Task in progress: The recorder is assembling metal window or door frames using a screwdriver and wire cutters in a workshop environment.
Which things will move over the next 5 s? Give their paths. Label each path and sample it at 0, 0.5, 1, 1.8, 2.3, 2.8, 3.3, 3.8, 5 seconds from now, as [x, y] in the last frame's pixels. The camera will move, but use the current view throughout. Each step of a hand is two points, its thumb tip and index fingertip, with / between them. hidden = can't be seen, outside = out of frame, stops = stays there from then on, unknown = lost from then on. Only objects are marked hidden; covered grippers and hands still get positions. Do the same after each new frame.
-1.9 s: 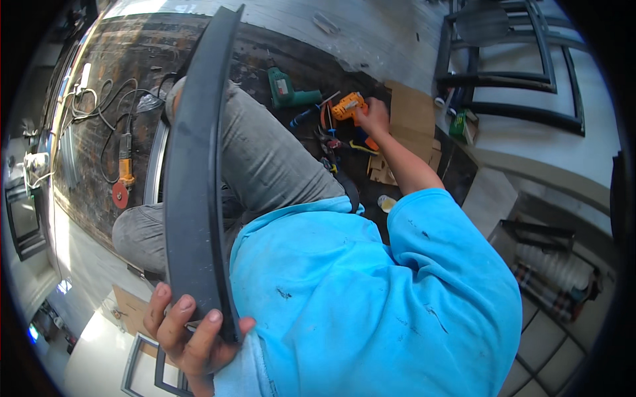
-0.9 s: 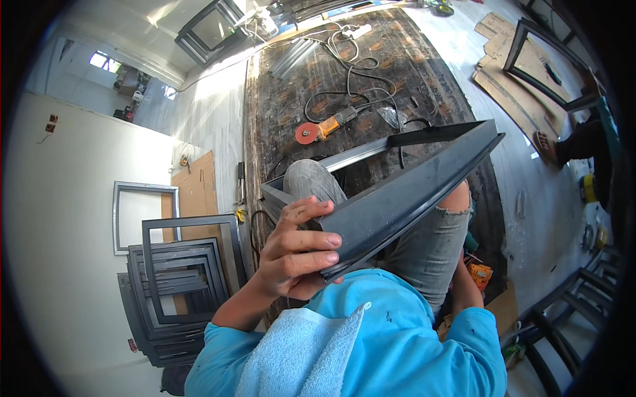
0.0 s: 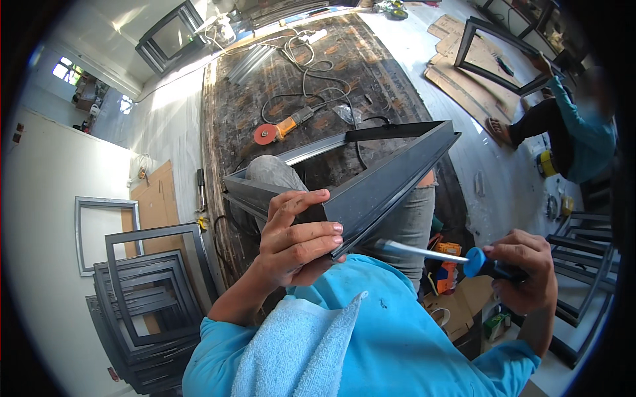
blue and black screwdriver: [467, 261] [455, 246] [463, 242] [440, 228] [455, 215] [459, 213] [443, 221] [459, 215] [467, 170]
left hand: [346, 258]/[334, 242] [351, 255]/[340, 243] [355, 257]/[345, 244] [357, 268]/[354, 258] [360, 256]/[353, 245] [361, 255]/[351, 243] [360, 257]/[352, 248] [365, 252]/[357, 243] [368, 250]/[362, 243]
right hand: [501, 285]/[488, 248] [492, 252]/[470, 243] [506, 251]/[480, 244] [483, 212]/[438, 193] [506, 220]/[464, 191] [503, 214]/[464, 187] [498, 210]/[454, 191] [509, 218]/[469, 187] [526, 186]/[499, 154]

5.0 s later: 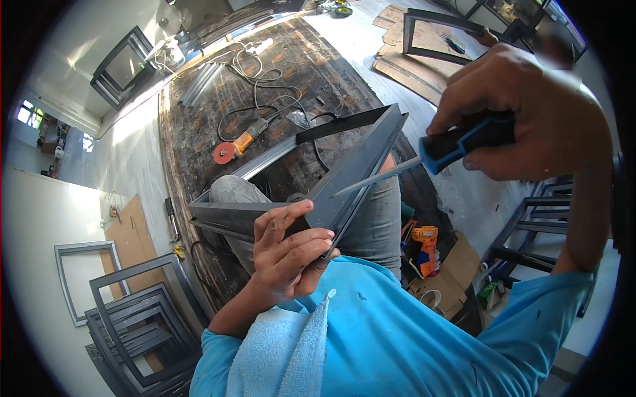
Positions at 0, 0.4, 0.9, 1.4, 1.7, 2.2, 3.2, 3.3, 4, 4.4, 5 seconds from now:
dark gray metal frame: [313, 179] [318, 170] [318, 167] [313, 169] [308, 172] [302, 174] [295, 169] stops
blue and black screwdriver: [425, 157] [432, 206] [421, 198] [423, 191] [421, 197] [419, 193] [412, 187] stops
left hand: [337, 253]/[329, 247] [345, 246]/[338, 238] [347, 249]/[334, 238] [348, 250]/[337, 237] [349, 249]/[337, 241] [342, 248]/[334, 238] [345, 237]/[338, 230] [346, 236]/[337, 232] [345, 231]/[338, 223] stops
right hand: [487, 164]/[452, 137] [480, 205]/[447, 180] [468, 191]/[433, 168] [466, 189]/[431, 165] [470, 185]/[435, 168] [464, 188]/[429, 170] [454, 180]/[422, 167] [455, 179]/[421, 167] [448, 175]/[420, 163] [449, 178]/[421, 166] [448, 180]/[419, 167]

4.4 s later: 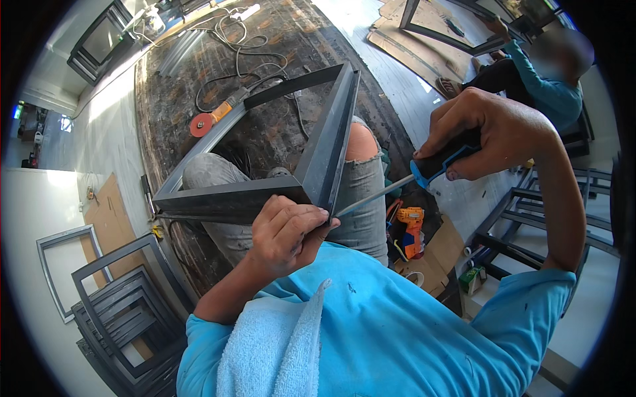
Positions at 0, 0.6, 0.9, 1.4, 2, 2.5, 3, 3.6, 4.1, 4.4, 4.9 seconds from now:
blue and black screwdriver: [415, 176] [411, 177] [408, 177] [398, 179] [402, 174] [400, 175] [401, 174] [399, 180] [377, 196] [396, 185] [396, 184]
left hand: [333, 224]/[325, 217] [332, 223]/[323, 216] [332, 224]/[325, 217] [328, 216]/[321, 214] [327, 217]/[322, 210] [326, 219]/[321, 211] [327, 219]/[320, 211] [325, 218]/[319, 213] [319, 215]/[315, 212] stops
right hand: [457, 175]/[425, 156] [456, 177]/[423, 158] [454, 177]/[422, 156] [442, 167]/[411, 149] [446, 173]/[417, 150] [444, 173]/[414, 150] [444, 173]/[416, 151] [443, 173]/[411, 154] [426, 179]/[423, 171] [438, 186]/[407, 164] [436, 185]/[406, 168]

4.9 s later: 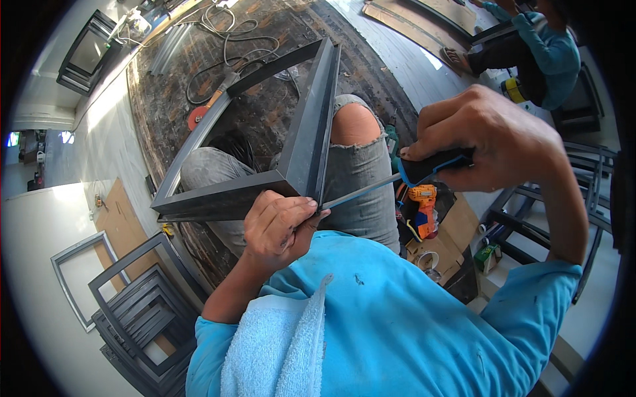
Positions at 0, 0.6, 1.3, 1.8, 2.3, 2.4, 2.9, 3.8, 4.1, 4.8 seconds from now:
dark gray metal frame: [262, 135] [265, 132] [272, 141] [308, 131] [300, 132] [299, 132] [288, 134] [261, 130] [272, 125] [270, 127]
blue and black screwdriver: [402, 175] [411, 187] [375, 135] [342, 161] [395, 210] [392, 208] hidden hidden [429, 120] [409, 149]
left hand: [321, 210]/[313, 209] [320, 207]/[314, 204] [309, 211]/[302, 203] [297, 209]/[290, 200] [293, 207]/[286, 207] [294, 208]/[285, 207] [306, 203]/[300, 202] [316, 197]/[311, 196] stops
right hand: [449, 175]/[414, 156] [450, 181]/[445, 157] [386, 173]/[374, 141] [366, 201]/[354, 160] [435, 223]/[411, 192] [434, 220]/[407, 188] unknown

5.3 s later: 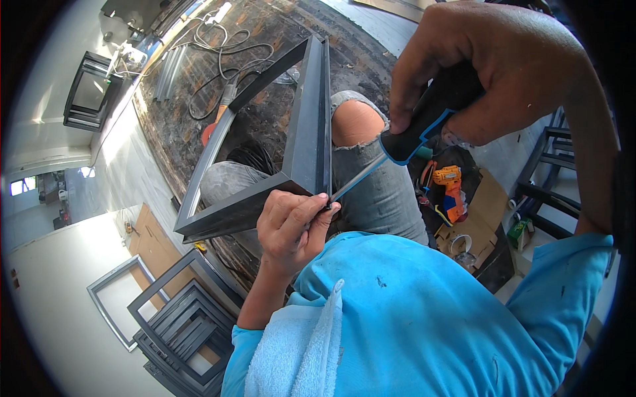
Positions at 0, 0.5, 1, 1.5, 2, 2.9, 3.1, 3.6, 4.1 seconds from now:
dark gray metal frame: [270, 142] [270, 138] [264, 145] [268, 141] [261, 148] [261, 148] [261, 148] [254, 154] [253, 150]
blue and black screwdriver: [396, 149] [372, 154] [400, 137] [369, 147] [401, 139] [382, 153] [361, 170] [408, 155] [362, 169]
right hand: [475, 136]/[417, 147] [432, 139]/[373, 110] [440, 124]/[407, 110] [443, 122]/[401, 125] [443, 130]/[411, 116] [429, 132]/[381, 100] [415, 125]/[362, 113] [455, 143]/[420, 128] [424, 145]/[380, 130]

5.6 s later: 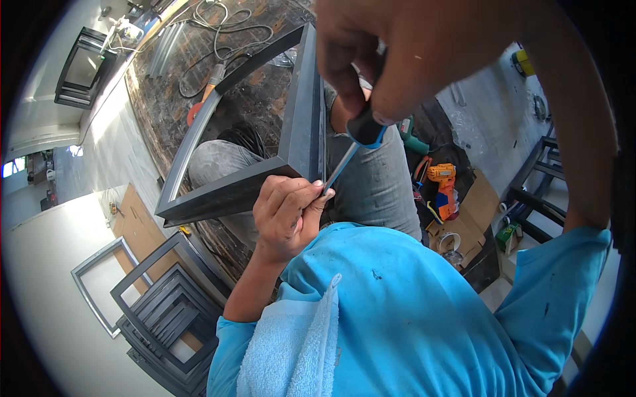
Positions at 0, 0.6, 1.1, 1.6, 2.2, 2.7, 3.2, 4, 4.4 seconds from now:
dark gray metal frame: [258, 129] [252, 135] [258, 134] [252, 141] [248, 142] [252, 145] [290, 127] [298, 116] [296, 116]
blue and black screwdriver: [363, 134] [404, 140] [405, 100] [298, 117] [298, 142] [296, 128] [398, 153] [398, 207] [402, 202]
left hand: [327, 193]/[320, 186] [323, 191]/[313, 179] [317, 193]/[315, 190] [294, 197]/[291, 193] [297, 196]/[292, 192] [298, 196]/[292, 193] [282, 193]/[302, 181] [283, 193]/[304, 186] [292, 190]/[305, 185]
right hand: [436, 124]/[404, 100] [458, 136]/[425, 96] [414, 87]/[378, 69] [299, 129]/[298, 113] [316, 168]/[313, 139] [299, 147]/[292, 118] [395, 177]/[383, 163] [423, 241]/[404, 195] [443, 228]/[415, 185]

